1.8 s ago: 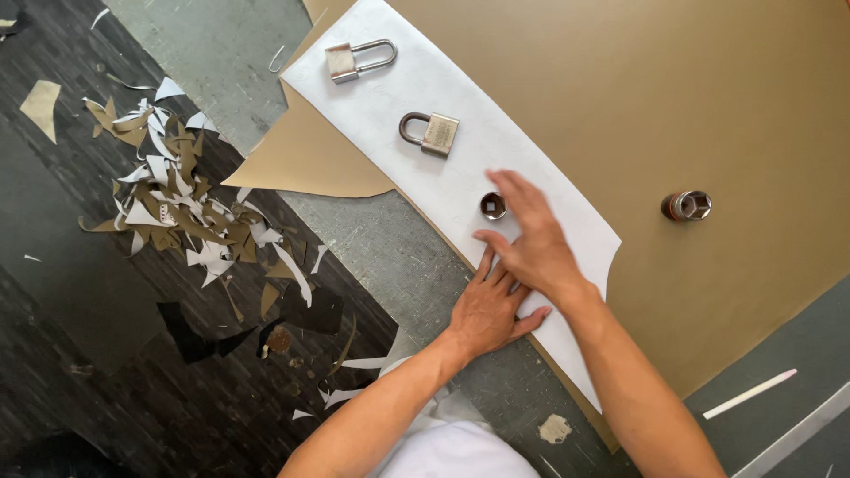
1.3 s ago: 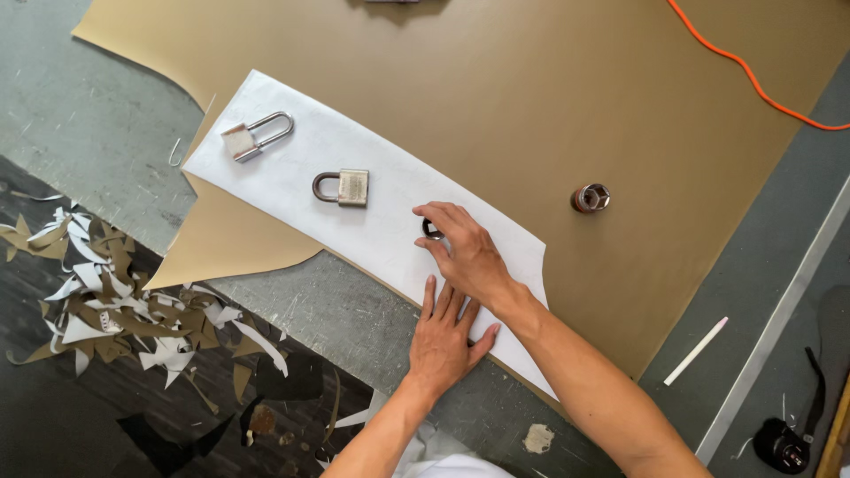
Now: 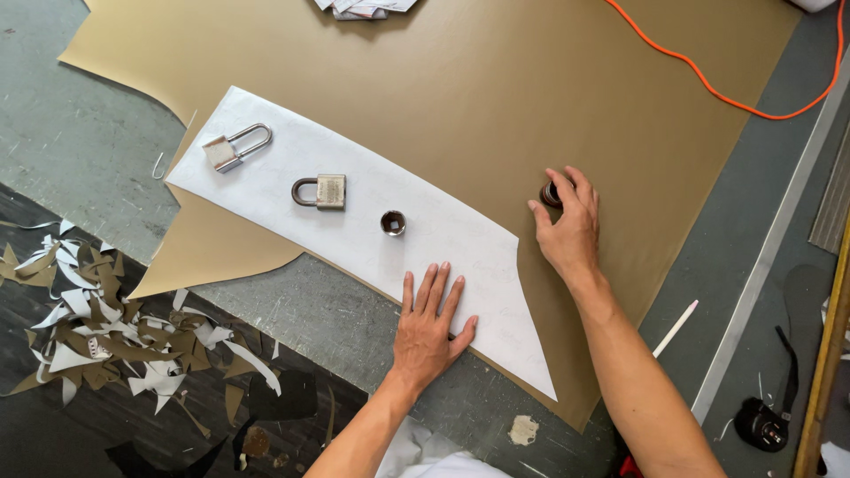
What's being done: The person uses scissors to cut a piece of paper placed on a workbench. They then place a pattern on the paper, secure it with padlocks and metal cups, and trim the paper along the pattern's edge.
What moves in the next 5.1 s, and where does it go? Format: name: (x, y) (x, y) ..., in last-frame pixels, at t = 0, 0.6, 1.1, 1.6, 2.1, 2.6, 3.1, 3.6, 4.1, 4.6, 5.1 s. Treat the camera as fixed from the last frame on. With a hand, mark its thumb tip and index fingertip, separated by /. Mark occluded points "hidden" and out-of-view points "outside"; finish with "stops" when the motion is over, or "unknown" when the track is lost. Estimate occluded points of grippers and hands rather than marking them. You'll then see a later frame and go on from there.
shiny metal socket cup: (552, 194) (518, 260) (511, 323) (509, 331) (509, 331) (509, 331) (509, 331) (509, 331) (509, 331) (509, 331) hidden
shiny metal socket cup: (393, 223) (393, 223) (393, 223) (393, 223) (399, 225) (409, 233) (416, 243) stops
black scissors with red handle: (628, 463) (628, 463) (628, 463) (640, 428) (625, 432) (627, 431) (622, 430) stops
left hand: (472, 318)/(459, 277) (472, 312)/(459, 276) (474, 305)/(457, 279) (455, 284)/(443, 261) (419, 244)/(393, 206) (415, 244)/(404, 212) (468, 304)/(453, 272) (490, 324)/(475, 289) (526, 362)/(507, 302) (509, 355)/(509, 315) (517, 351)/(507, 312)
right hand: (534, 207)/(549, 175) (506, 271)/(519, 237) (499, 336)/(506, 302) (620, 433)/(629, 415) (620, 472)/(630, 452) (620, 471)/(630, 448) (604, 471)/(617, 447) (601, 467)/(617, 434) (599, 467)/(613, 436) (603, 469)/(620, 441) (603, 472)/(621, 443)

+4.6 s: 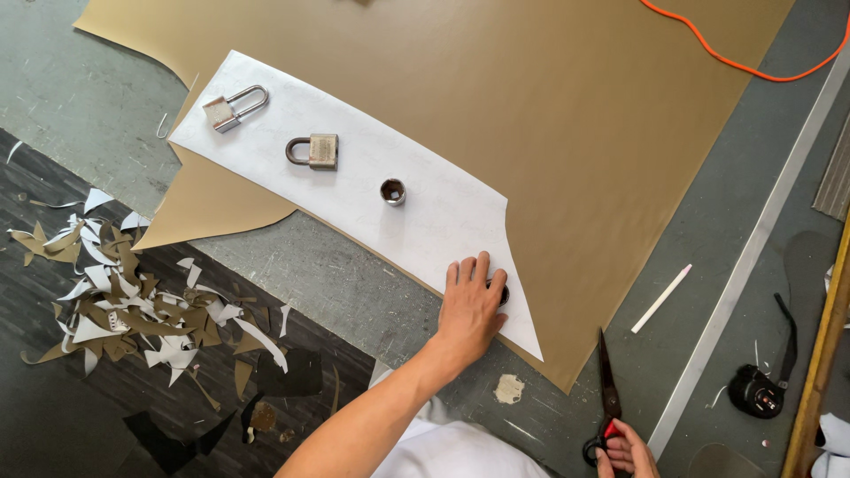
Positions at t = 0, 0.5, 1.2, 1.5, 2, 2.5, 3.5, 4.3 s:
black scissors with red handle: (611, 398) (610, 398) (611, 404) (604, 407) (554, 435) (554, 430) (551, 420) (544, 402)
left hand: (499, 319)/(498, 277) (507, 315)/(497, 275) (515, 317)/(498, 274) (513, 314)/(498, 266) (506, 326)/(490, 259) (506, 326)/(491, 257) (503, 330)/(486, 262) (504, 338)/(487, 270)
right hand: (602, 447)/(621, 420) (602, 450)/(623, 422) (607, 457)/(636, 420) outside/(608, 426) outside/(548, 472) outside/(543, 461) (536, 477)/(545, 460) (531, 460)/(538, 442)

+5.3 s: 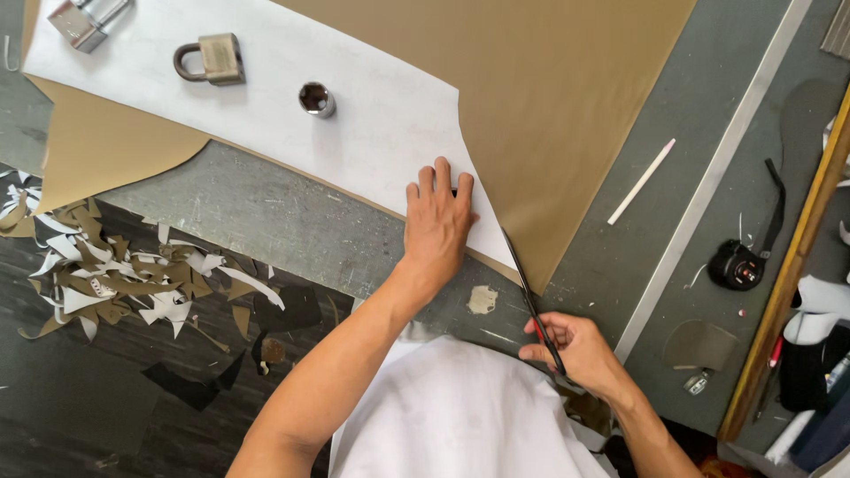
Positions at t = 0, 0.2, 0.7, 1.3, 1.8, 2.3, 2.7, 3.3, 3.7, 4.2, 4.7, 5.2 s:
black scissors with red handle: (529, 300) (528, 298) (530, 295) (530, 289) (533, 300) (534, 307) (532, 313) (534, 305) (522, 287) (520, 280) (515, 266) (512, 260)
left hand: (470, 217)/(460, 183) (470, 218)/(460, 183) (451, 217)/(461, 184) (448, 224)/(463, 179) (460, 211)/(468, 184) (456, 210)/(465, 180) (453, 211)/(464, 184) (456, 222)/(465, 175) (448, 229)/(465, 175) (446, 229)/(463, 175) (447, 231)/(458, 169) (441, 150)/(439, 123)
right hand: (522, 357)/(529, 339) (518, 353)/(527, 337) (518, 344)/(527, 327) (521, 341)/(528, 326) (522, 345)/(534, 330) (528, 357)/(535, 338) (526, 363)/(533, 346) (525, 352)/(534, 334) (511, 336)/(518, 317) (507, 326)/(516, 308) (502, 311)/(511, 294) (500, 307)/(505, 287)

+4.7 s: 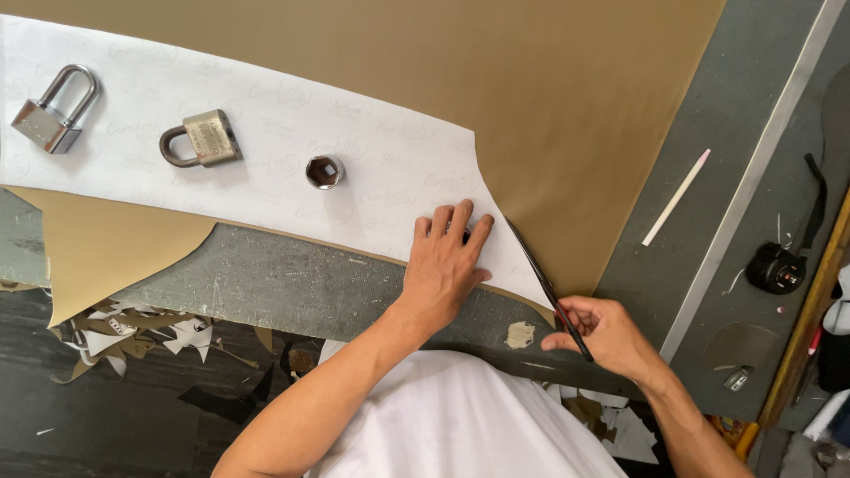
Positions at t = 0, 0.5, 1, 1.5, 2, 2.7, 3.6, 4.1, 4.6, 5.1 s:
black scissors with red handle: (549, 291) (544, 285) (535, 279) (531, 271) (524, 268) (508, 260) (489, 253) (483, 250) (480, 241) (484, 238)
left hand: (481, 276)/(487, 215) (471, 207)/(466, 179) (464, 197)/(463, 173) (470, 205)/(467, 174) (468, 205)/(467, 176) (453, 199)/(463, 169) (451, 199)/(461, 164) (450, 201)/(463, 160) (451, 196)/(462, 154) (457, 195)/(461, 156)
right hand: (543, 342)/(546, 317) (540, 338)/(539, 311) (530, 333)/(532, 310) (523, 324)/(525, 301) (516, 323)/(517, 297) (494, 316)/(497, 301) (466, 304)/(473, 291) (458, 301)/(464, 289) (458, 290)/(462, 280) (462, 287)/(466, 277)

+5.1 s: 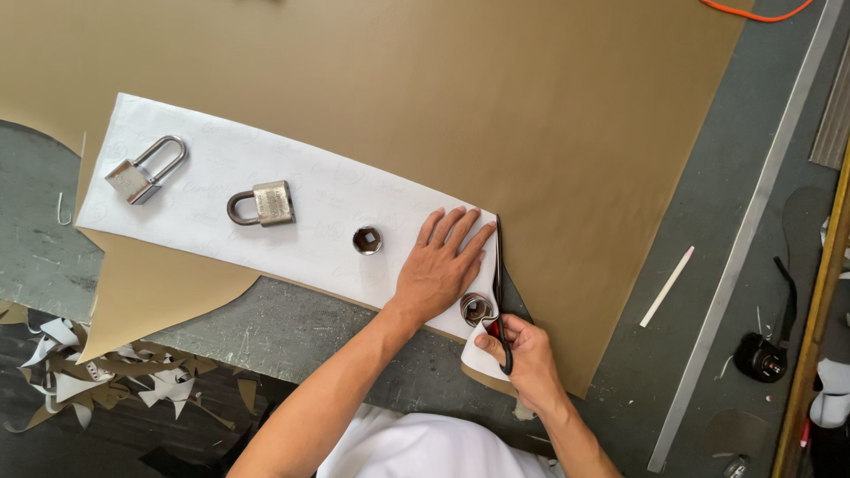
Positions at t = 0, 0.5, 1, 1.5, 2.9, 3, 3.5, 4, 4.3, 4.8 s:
shiny metal socket cup: (475, 308) (475, 308) (475, 308) (475, 308) (475, 308) (475, 308) (474, 310) (499, 321) (496, 312) (496, 312)
black scissors with red handle: (498, 295) (544, 373) (595, 389) (608, 389) (593, 386) (591, 384) (595, 384) (596, 383) stops
left hand: (481, 253)/(489, 221) (484, 259)/(492, 231) (498, 319)/(476, 275) (519, 375)/(527, 352) (545, 400)/(531, 364) (547, 403)/(531, 365) (494, 317)/(462, 288) (515, 330)/(498, 295) (510, 373)/(505, 364) (534, 369)/(541, 366)
right hand: (476, 339)/(478, 330) (523, 394)/(520, 378) (616, 449)/(607, 426) (645, 446)/(632, 419) (625, 444)/(627, 418) (626, 443)/(626, 417) (626, 441)/(627, 413) (627, 438)/(627, 411) (627, 436)/(625, 409) (640, 440)/(638, 414)

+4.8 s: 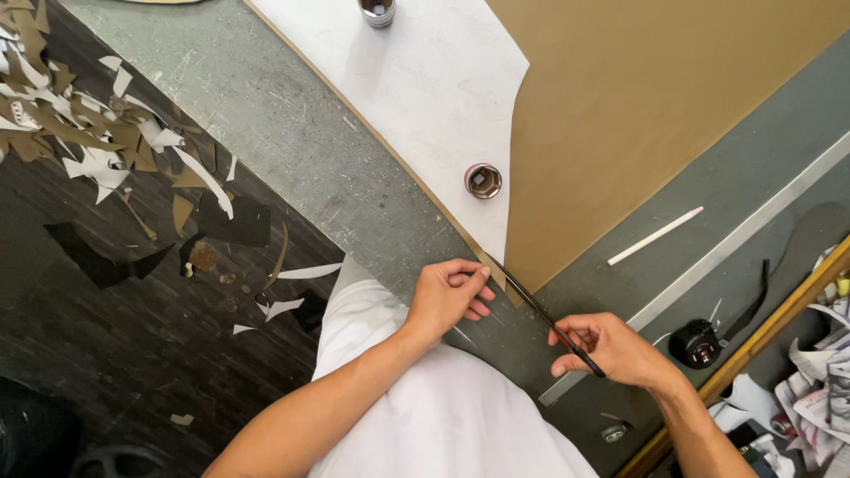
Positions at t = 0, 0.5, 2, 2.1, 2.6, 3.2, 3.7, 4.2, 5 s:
black scissors with red handle: (539, 311) (533, 303) (495, 250) (493, 246) (480, 234) (514, 270) (507, 253) (495, 240) (468, 209)
left hand: (484, 270)/(489, 275) (487, 270)/(492, 273) (492, 270)/(493, 275) (490, 271)/(492, 277) (487, 276)/(488, 283) (454, 222)/(462, 236) (464, 215)/(464, 225) stops
right hand: (551, 372)/(558, 352) (539, 362)/(544, 340) (496, 302)/(504, 284) (495, 301)/(505, 286) (483, 288)/(493, 274) (519, 320)/(527, 300) (514, 305)/(517, 287) (496, 293)/(503, 278) (469, 259)/(483, 248)

